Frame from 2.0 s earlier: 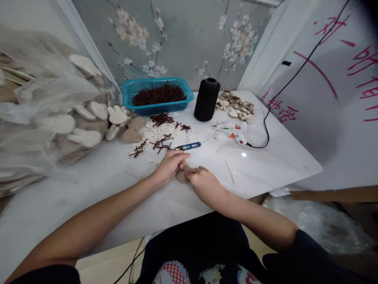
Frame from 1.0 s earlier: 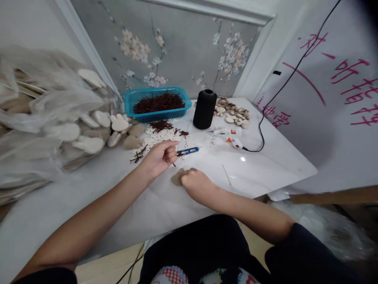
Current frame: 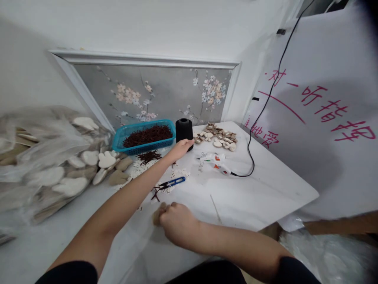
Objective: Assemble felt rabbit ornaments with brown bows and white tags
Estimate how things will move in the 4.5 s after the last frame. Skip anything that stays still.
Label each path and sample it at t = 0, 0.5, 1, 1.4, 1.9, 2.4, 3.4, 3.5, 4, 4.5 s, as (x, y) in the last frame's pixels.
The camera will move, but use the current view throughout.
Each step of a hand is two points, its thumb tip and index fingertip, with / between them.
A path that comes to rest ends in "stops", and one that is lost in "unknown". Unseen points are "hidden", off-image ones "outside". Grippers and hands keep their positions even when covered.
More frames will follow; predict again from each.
tan and white felt rabbit: (158, 215) (153, 214) (155, 215) (153, 212) (153, 214) (152, 209) (151, 204) (151, 207) (160, 214) (162, 222)
left hand: (195, 141)/(193, 146) (154, 204)/(137, 215) (152, 212)/(148, 213) (156, 218)/(145, 220) (156, 221)/(144, 223) (152, 210)/(149, 207) (155, 204)/(152, 207) (157, 208)/(156, 205) (162, 222)/(159, 224) (163, 230)/(164, 229)
right hand: (164, 223)/(164, 224) (161, 219)/(160, 217) (164, 215)/(158, 218) (163, 210)/(154, 202) (164, 213)/(164, 218) (163, 206)/(162, 210) (160, 205)/(160, 210) (159, 207)/(159, 211) (162, 208)/(162, 210) (163, 212)/(163, 215)

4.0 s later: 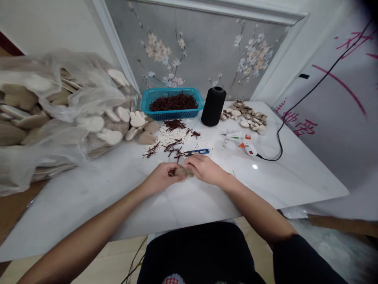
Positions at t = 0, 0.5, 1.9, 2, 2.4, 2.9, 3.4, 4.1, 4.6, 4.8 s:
tan and white felt rabbit: (184, 171) (186, 178) (182, 177) (182, 180) (176, 169) (181, 166) (179, 166) (183, 163) (181, 165) (181, 165)
left hand: (186, 177)/(182, 179) (186, 183)/(185, 184) (189, 180)/(189, 179) (189, 178)/(189, 180) (177, 163)/(177, 162) (177, 162)/(176, 165) (177, 164)/(176, 169) (179, 163)/(177, 169) (176, 165)/(175, 167) (176, 167)/(176, 167)
right hand: (186, 166)/(185, 168) (187, 169)/(186, 173) (187, 171)/(194, 171) (185, 172)/(193, 172) (180, 166)/(188, 159) (177, 170)/(181, 168) (181, 170)/(182, 170) (178, 171)/(180, 165) (179, 168)/(182, 166) (179, 167)/(183, 165)

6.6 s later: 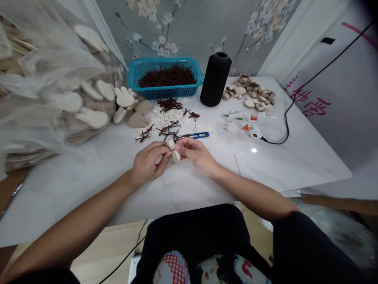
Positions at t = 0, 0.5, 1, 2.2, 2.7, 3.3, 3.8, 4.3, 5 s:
tan and white felt rabbit: (173, 150) (176, 148) (177, 144) (177, 150) (182, 150) (182, 150) (182, 151) (178, 147) (179, 147)
white hot glue gun: (248, 124) (248, 124) (248, 124) (226, 143) (216, 143) (215, 144) (215, 144) (220, 141) (218, 146)
left hand: (170, 154)/(172, 153) (171, 152)/(171, 153) (181, 153)/(174, 150) (181, 153)/(174, 154) (184, 156)/(177, 155) (183, 156)/(177, 155) (183, 156)/(177, 155) (178, 151)/(173, 150) (180, 152)/(174, 151)
right hand: (176, 147)/(176, 148) (176, 148)/(178, 151) (179, 142)/(179, 148) (221, 150)/(241, 160) (214, 153)/(229, 160) (215, 153)/(229, 160) (216, 153)/(229, 159) (216, 151)/(234, 159) (218, 154)/(229, 161)

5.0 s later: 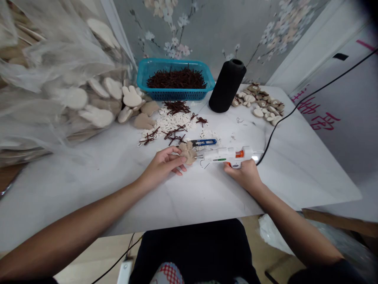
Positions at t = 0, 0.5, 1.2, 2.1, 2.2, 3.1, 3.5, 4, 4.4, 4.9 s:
tan and white felt rabbit: (187, 153) (187, 153) (184, 150) (178, 149) (179, 150) (181, 152) (183, 151) (184, 152) (185, 151) (181, 147)
white hot glue gun: (230, 156) (231, 156) (233, 155) (263, 140) stops
small white tag: hidden hidden hidden hidden hidden hidden hidden hidden (203, 132) (190, 149)
left hand: (188, 159)/(182, 157) (188, 158)/(181, 156) (183, 156)/(178, 154) (177, 154)/(172, 153) (177, 155)/(173, 154) (179, 157)/(174, 156) (181, 156)/(176, 154) (182, 156)/(177, 155) (185, 155)/(178, 153) (183, 153)/(177, 153)
right hand: (227, 164)/(238, 172) (227, 163)/(237, 171) (225, 162)/(239, 172) (264, 156)/(287, 153) (260, 162)/(274, 160) (202, 131)/(200, 132) (196, 135)/(195, 136) (203, 135)/(199, 134) (205, 132)/(203, 133) (192, 147)/(194, 148)

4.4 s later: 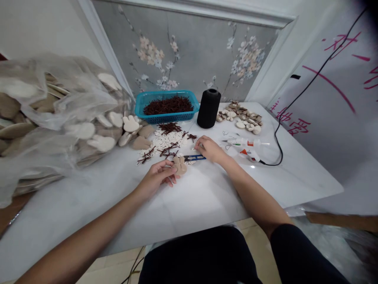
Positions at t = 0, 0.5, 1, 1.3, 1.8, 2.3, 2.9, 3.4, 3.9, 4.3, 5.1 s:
tan and white felt rabbit: (180, 166) (175, 163) (177, 163) (177, 163) (175, 163) (176, 164) (177, 168) (178, 170) (176, 182) (178, 181) (169, 162)
small white tag: (196, 148) (183, 164) (183, 165) (182, 166) (182, 166) (183, 166) (182, 172) (182, 176) (179, 189) (181, 190) (175, 166)
brown cord bow: hidden hidden hidden hidden (191, 139) (191, 139) (191, 138) (190, 180) (190, 180) (190, 179) (187, 173)
left hand: (179, 169)/(174, 169) (177, 168)/(173, 168) (178, 168)/(173, 168) (177, 168)/(173, 168) (177, 168)/(173, 168) (178, 170)/(173, 169) (177, 173)/(173, 172) (177, 175)/(174, 175) (174, 186)/(174, 184) (174, 186)/(177, 182) (167, 168)/(169, 160)
right hand: (197, 147)/(195, 149) (185, 162)/(187, 162) (184, 163)/(186, 163) (184, 157)/(188, 157) (179, 165)/(181, 152) (190, 146)/(192, 137) (194, 137)/(198, 136) (198, 181)/(200, 176) (192, 178)/(191, 180) (193, 175)/(192, 177) (192, 172)/(191, 173)

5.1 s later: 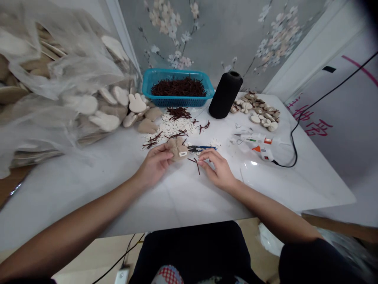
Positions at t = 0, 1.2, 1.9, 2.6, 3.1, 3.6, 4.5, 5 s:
tan and white felt rabbit: (177, 149) (175, 148) (185, 177) stops
small white tag: (183, 154) (178, 151) (181, 183) (181, 183) (181, 183) hidden hidden hidden
brown cord bow: (196, 163) (199, 161) (200, 164) (200, 166) (205, 164) (203, 166) (192, 177) (192, 177)
left hand: (175, 155)/(177, 147) (170, 153)/(173, 147) (184, 165)/(183, 163) (172, 151)/(169, 156) (172, 156)/(171, 150) (186, 183)/(184, 173) (192, 185)/(186, 178) (192, 185)/(188, 171)
right hand: (201, 162)/(200, 163) (203, 159)/(203, 161) (203, 163)/(202, 164) (204, 164)/(203, 166) (210, 159)/(206, 161) (206, 164)/(203, 167) (196, 174)/(195, 176) (196, 175)/(195, 176)

